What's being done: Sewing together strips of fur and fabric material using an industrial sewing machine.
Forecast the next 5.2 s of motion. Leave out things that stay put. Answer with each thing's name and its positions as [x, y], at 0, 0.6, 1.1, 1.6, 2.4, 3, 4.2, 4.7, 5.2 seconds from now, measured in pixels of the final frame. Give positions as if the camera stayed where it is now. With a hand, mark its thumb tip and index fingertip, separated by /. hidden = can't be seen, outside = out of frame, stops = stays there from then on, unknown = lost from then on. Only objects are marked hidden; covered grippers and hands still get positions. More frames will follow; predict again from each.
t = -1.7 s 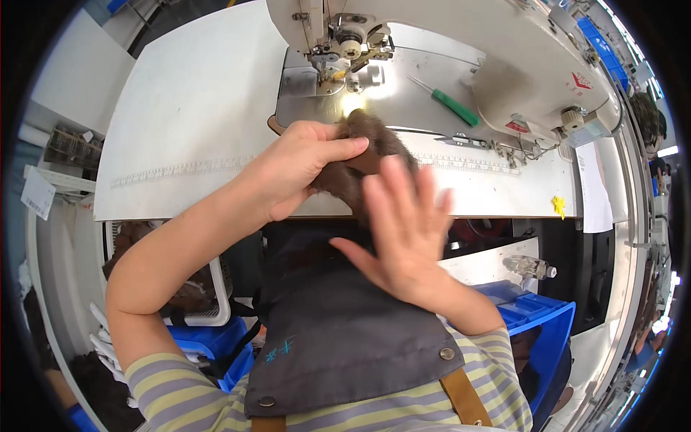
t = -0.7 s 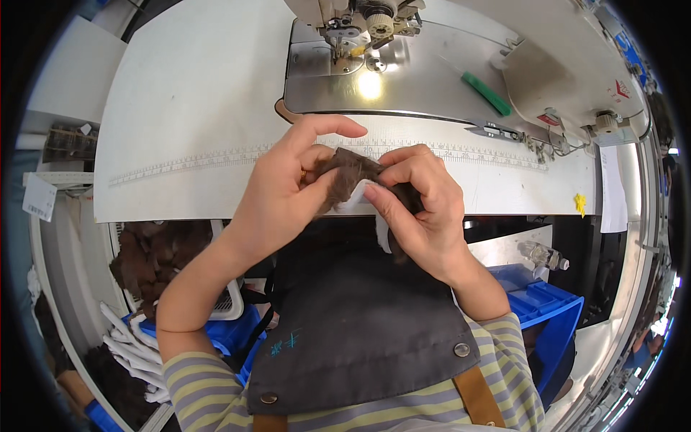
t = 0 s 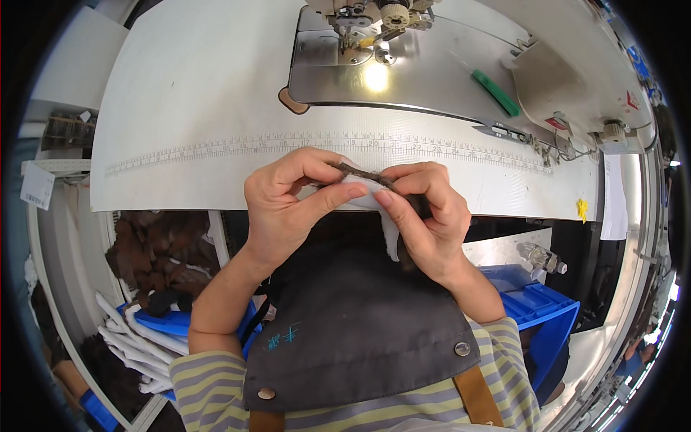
brown fur strip with white backing and ribbon: [369, 192] [365, 199] [324, 189] [353, 156] [356, 144] [355, 144] [343, 182] [341, 210] [334, 245]
left hand: [355, 192]/[341, 183] [352, 190]/[332, 150] [308, 96]/[324, 71] [345, 69]/[349, 51] [309, 77]/[335, 61] [312, 62]/[335, 56] [353, 215]/[355, 214] [328, 229]/[341, 237] [329, 260]/[338, 254]
right hand: [380, 194]/[393, 192] [375, 201]/[388, 192] [323, 147]/[302, 128] [358, 114]/[350, 99] [356, 93]/[352, 82] [356, 84]/[353, 75] [370, 150]/[365, 173] [334, 288]/[322, 297] [397, 126]/[367, 147]

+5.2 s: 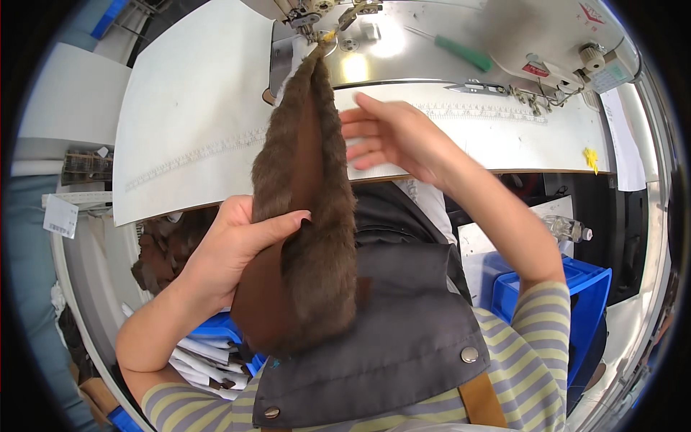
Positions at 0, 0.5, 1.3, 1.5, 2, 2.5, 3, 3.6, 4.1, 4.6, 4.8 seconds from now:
brown fur strip with white backing and ribbon: [306, 200] [312, 203] [323, 183] [324, 183] [325, 170] [325, 166] [326, 163] [326, 160] [326, 158] [326, 156] [324, 151]
green-handled awl: [455, 49] [455, 49] [455, 49] [455, 49] [455, 49] [373, 89] [335, 102] [369, 86] [342, 78] [344, 115] [342, 108]
metal thread snips: [476, 89] [476, 89] [476, 89] [476, 89] [505, 92] [513, 89] stops
left hand: [299, 212]/[313, 211] [310, 218]/[315, 231] [321, 111]/[319, 78] [320, 118]/[320, 86] stops
right hand: [359, 95]/[341, 122] [311, 113]/[295, 126] [350, 211]/[329, 197] [325, 235]/[318, 219] [523, 111]/[518, 97] [386, 123]/[394, 104] [345, 133]/[346, 98] [383, 115]/[386, 98] [357, 106]/[357, 84] [374, 147]/[354, 108] [374, 142]/[354, 103]

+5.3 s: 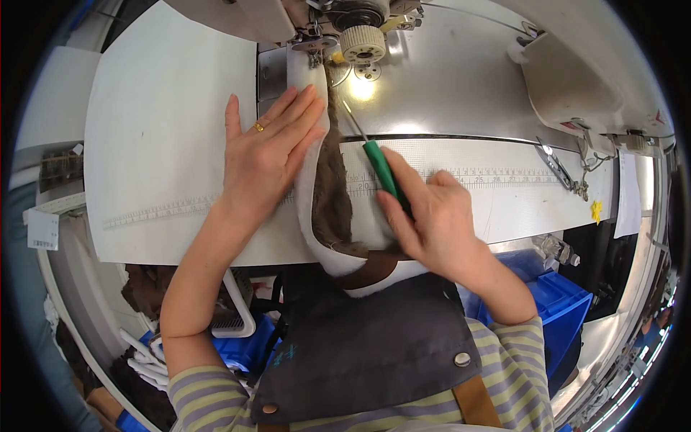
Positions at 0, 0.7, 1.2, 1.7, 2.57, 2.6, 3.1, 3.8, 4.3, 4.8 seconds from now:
brown fur strip with white backing and ribbon: [326, 200] [330, 203] [320, 186] [319, 190] [323, 191] [324, 190] [326, 178] [328, 188] [320, 194] [318, 184]
green-handled awl: [379, 164] [352, 196] [362, 176] [338, 159] [346, 161] [346, 158] [370, 154] [423, 212] [377, 305] [290, 327]
left hand: [314, 133]/[318, 101] [320, 162]/[325, 130] [312, 116]/[319, 86] [315, 152]/[318, 116] [314, 149]/[319, 117] [314, 146]/[319, 114] [311, 119]/[317, 89] [319, 162]/[326, 131] [312, 152]/[320, 124] [321, 153]/[326, 120]
right hand: [387, 196]/[384, 149] [367, 219]/[354, 173] [374, 205]/[370, 161] [348, 195]/[345, 148] [365, 191]/[357, 146] [366, 189]/[357, 144] [379, 183]/[372, 136] [418, 235]/[423, 197] [347, 323]/[363, 318] [304, 328]/[311, 319]

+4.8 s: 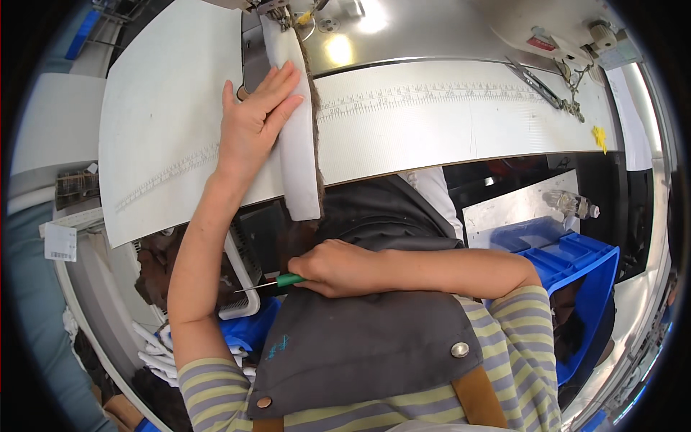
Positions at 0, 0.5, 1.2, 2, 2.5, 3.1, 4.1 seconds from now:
brown fur strip with white backing and ribbon: [299, 130] [302, 129] [304, 120] [297, 101] [293, 103] [300, 101] [300, 98]
green-handled awl: [283, 281] [361, 128] [328, 167] [401, 117] [283, 245] [297, 243] [315, 94]
left hand: [296, 99]/[299, 74] [299, 108]/[298, 81] [298, 125]/[298, 98] [286, 77]/[289, 56] [287, 75]/[289, 52] [302, 110]/[297, 73] [301, 115]/[299, 74]
right hand: [300, 284]/[306, 274] [381, 152]/[372, 112] [349, 187]/[326, 137] [405, 143]/[401, 108] [321, 230]/[320, 221] [330, 228]/[336, 225] [327, 109]/[322, 78]

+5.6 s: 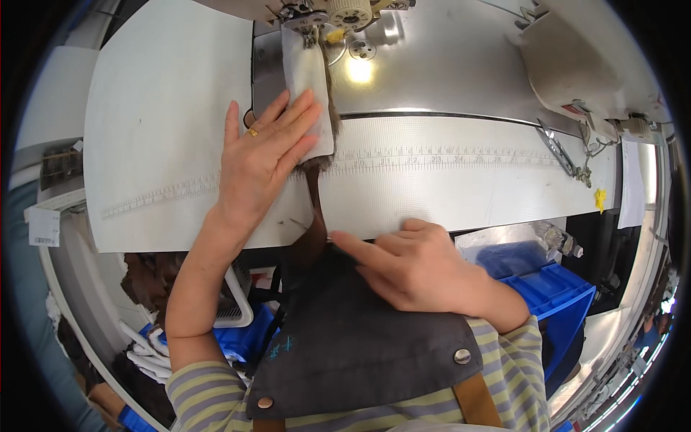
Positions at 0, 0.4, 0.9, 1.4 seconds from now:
green-handled awl: hidden [364, 167] [395, 189] [344, 183]
right hand: [376, 267]/[341, 233] [371, 189]/[366, 138] [405, 211]/[400, 171] [357, 204]/[352, 159]

